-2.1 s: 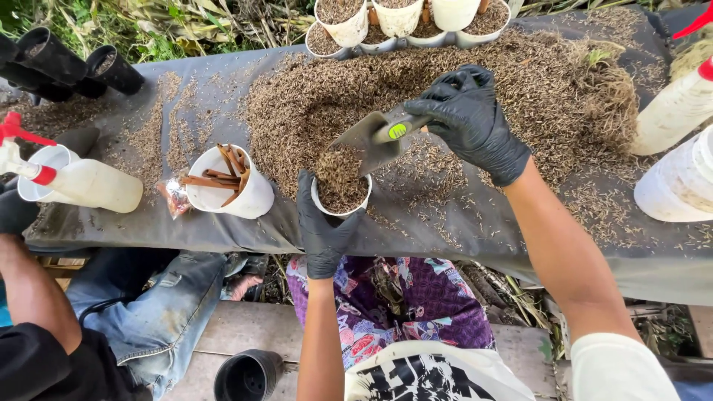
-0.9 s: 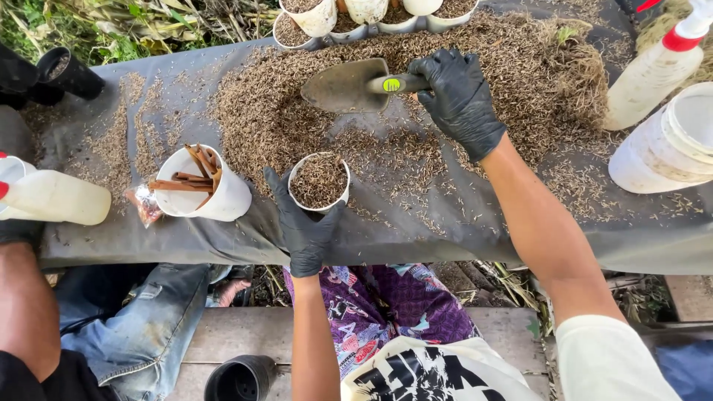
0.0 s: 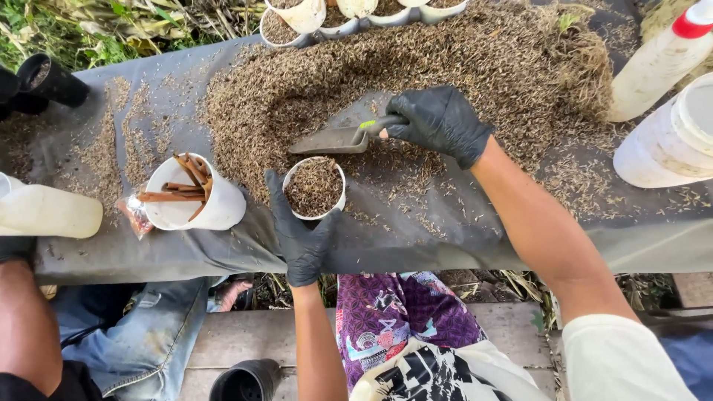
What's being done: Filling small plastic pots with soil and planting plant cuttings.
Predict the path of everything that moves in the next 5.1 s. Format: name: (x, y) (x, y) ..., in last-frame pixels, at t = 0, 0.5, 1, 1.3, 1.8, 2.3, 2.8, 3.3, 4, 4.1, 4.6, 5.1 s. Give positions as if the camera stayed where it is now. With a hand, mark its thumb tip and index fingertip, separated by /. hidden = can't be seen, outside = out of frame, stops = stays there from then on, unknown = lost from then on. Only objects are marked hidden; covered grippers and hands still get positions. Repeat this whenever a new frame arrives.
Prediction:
small white plastic pot of soil: (314, 188) (322, 186) (317, 186) (317, 187) (315, 193) (301, 179) (290, 153) (299, 149) (323, 156) (318, 155) (325, 155) (322, 185)
garden trowel with gray and green handle: (352, 137) (352, 139) (350, 136) (360, 130) (360, 137) (363, 120) (350, 100) (345, 100) (360, 113) (357, 99) (355, 107) (359, 128)
left hand: (337, 207)/(262, 169) (341, 208)/(277, 169) (338, 208)/(279, 167) (335, 209)/(275, 168) (336, 217)/(273, 174) (333, 198)/(263, 168) (324, 163)/(248, 143) (335, 162)/(256, 138) (348, 170)/(274, 140) (344, 168)/(268, 138) (352, 172)/(281, 140) (348, 206)/(280, 168)
right hand: (384, 125)/(391, 117) (381, 124)/(395, 127) (381, 131)/(392, 125) (390, 130)/(400, 120) (391, 129)/(399, 118) (397, 110)/(405, 105) (390, 108)/(393, 108) (389, 107)/(387, 111) (396, 107)/(403, 113) (396, 105)/(400, 110) (397, 103)/(398, 105) (393, 120)/(395, 110)

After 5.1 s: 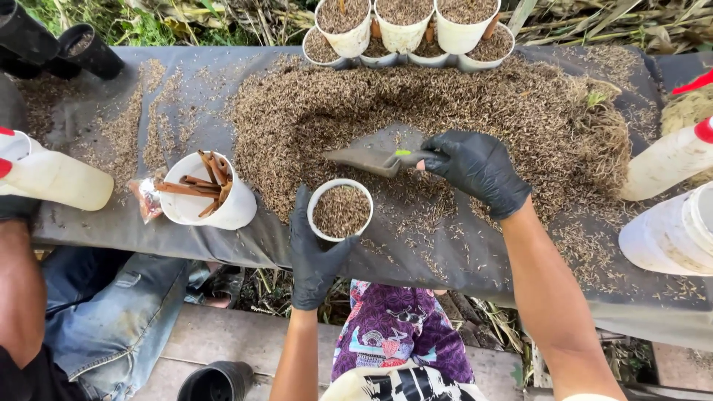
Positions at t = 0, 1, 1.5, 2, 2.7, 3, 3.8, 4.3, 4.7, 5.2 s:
small white plastic pot of soil: (340, 211) (331, 222) (334, 213) (358, 199) (373, 200) (374, 197) (371, 201) stops
garden trowel with gray and green handle: (385, 162) (367, 155) (399, 148) (408, 174) (450, 152) (445, 176) (440, 179) (426, 145) (426, 148) (414, 161)
left hand: (361, 235)/(303, 186) (348, 246)/(301, 205) (354, 238)/(287, 188) (378, 211)/(312, 167) (397, 226)/(333, 178) (392, 218)/(328, 174) (386, 230)/(332, 178) (337, 204)/(337, 200) (342, 208)/(337, 203) (350, 203)/(342, 192)
right hand: (420, 161)/(423, 151) (403, 161)/(410, 149) (447, 172)/(443, 144) (459, 188)/(467, 157) (498, 186)/(507, 156) (492, 211)/(497, 186) (480, 216)/(491, 189) (464, 163)/(467, 143) (466, 172)/(466, 152) (452, 181)/(455, 161)

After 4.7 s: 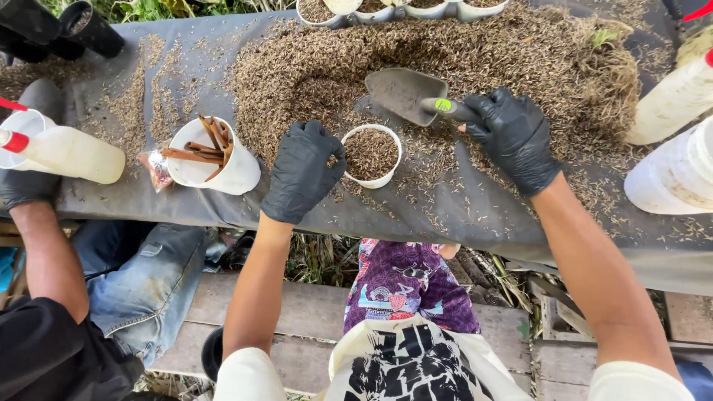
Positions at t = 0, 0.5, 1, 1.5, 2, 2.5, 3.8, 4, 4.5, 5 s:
small white plastic pot of soil: (371, 156) (371, 156) (371, 156) (371, 156) (371, 156) (371, 156) (375, 162) (356, 144) (363, 140) (364, 133)
garden trowel with gray and green handle: (424, 100) (413, 115) (412, 118) (411, 117) (411, 117) (411, 116) (419, 108) (413, 115) (415, 111) (421, 107)
left hand: (342, 165)/(337, 160) (352, 163)/(343, 151) (342, 150)/(338, 148) (345, 151)/(348, 147) (348, 147)/(350, 150) (337, 154)/(338, 156) (399, 182)/(332, 123) (386, 164)/(328, 113) (388, 156)/(325, 103) (392, 152)/(336, 100)
right hand: (466, 122)/(466, 102) (452, 133)/(454, 112) (448, 137)/(455, 116) (448, 137)/(451, 114) (447, 132)/(453, 114) (448, 132)/(452, 116) (456, 134)/(457, 117) (450, 138)/(450, 120) (455, 130)/(457, 114) (456, 131)/(458, 116)

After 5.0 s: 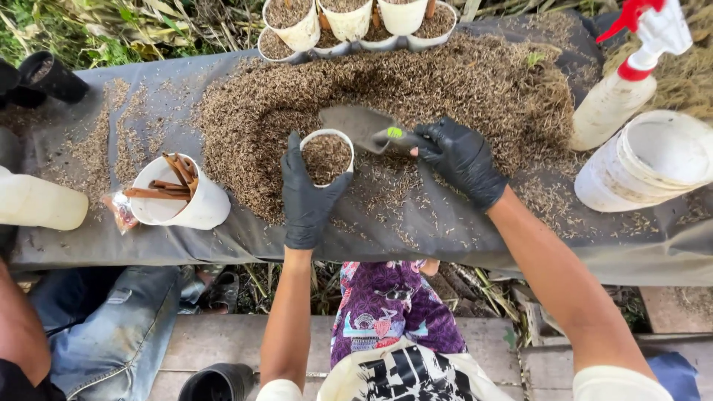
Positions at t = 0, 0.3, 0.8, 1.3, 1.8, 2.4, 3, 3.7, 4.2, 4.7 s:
small white plastic pot of soil: (325, 158) (340, 156) (372, 154) (380, 165) stops
garden trowel with gray and green handle: (378, 130) (381, 127) (389, 118) (392, 116) (392, 117) (389, 120) (393, 125) (395, 123) (391, 124) (387, 122)
left hand: (353, 175)/(294, 129) (365, 171)/(314, 123) (392, 184)/(359, 120) (397, 199)/(379, 138) (380, 196)/(374, 170) (377, 204)/(367, 163) (389, 200)/(379, 157) (385, 198)/(373, 155) (378, 199)/(362, 159) (178, 178)/(189, 178)
right hand: (413, 150)/(413, 136) (414, 150)/(416, 135) (418, 138)/(424, 126) (426, 143)/(428, 125) (427, 144)/(429, 125) (425, 148)/(424, 122) (427, 135)/(431, 120) (423, 138)/(429, 124) stops

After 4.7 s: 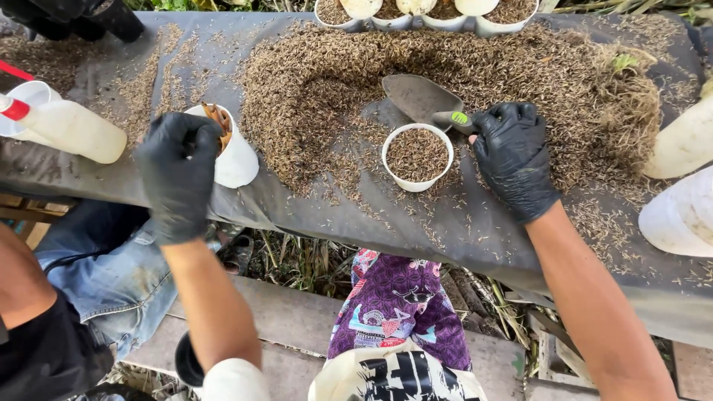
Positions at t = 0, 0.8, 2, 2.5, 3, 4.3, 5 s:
orange-brown stick cutting: hidden hidden (346, 103) (418, 114) (443, 112) (430, 130) (434, 130)
left hand: (211, 130)/(222, 133) (189, 118)/(182, 117) (328, 78)/(338, 79) (401, 101)/(414, 89) (414, 104)/(423, 96) (431, 187)/(406, 133) (430, 188)/(406, 137)
right hand: (471, 137)/(478, 121) (470, 141)/(482, 119) (472, 141)/(480, 115) (439, 135)/(456, 71) (435, 124)/(440, 92) (415, 129)/(415, 117) (421, 131)/(425, 122)

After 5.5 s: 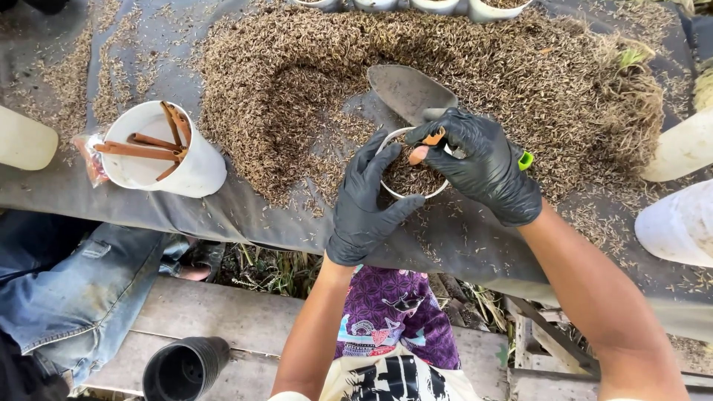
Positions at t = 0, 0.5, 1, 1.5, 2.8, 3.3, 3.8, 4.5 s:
orange-brown stick cutting: (430, 141) (423, 148) (423, 146) (420, 149) (414, 156) stops
right hand: (414, 149)/(419, 136) (414, 155)/(419, 143) (411, 156)/(418, 141) (412, 164)/(414, 140) (420, 161)/(414, 146) (417, 161)/(417, 146) (418, 164)/(412, 149) (417, 162)/(416, 126)

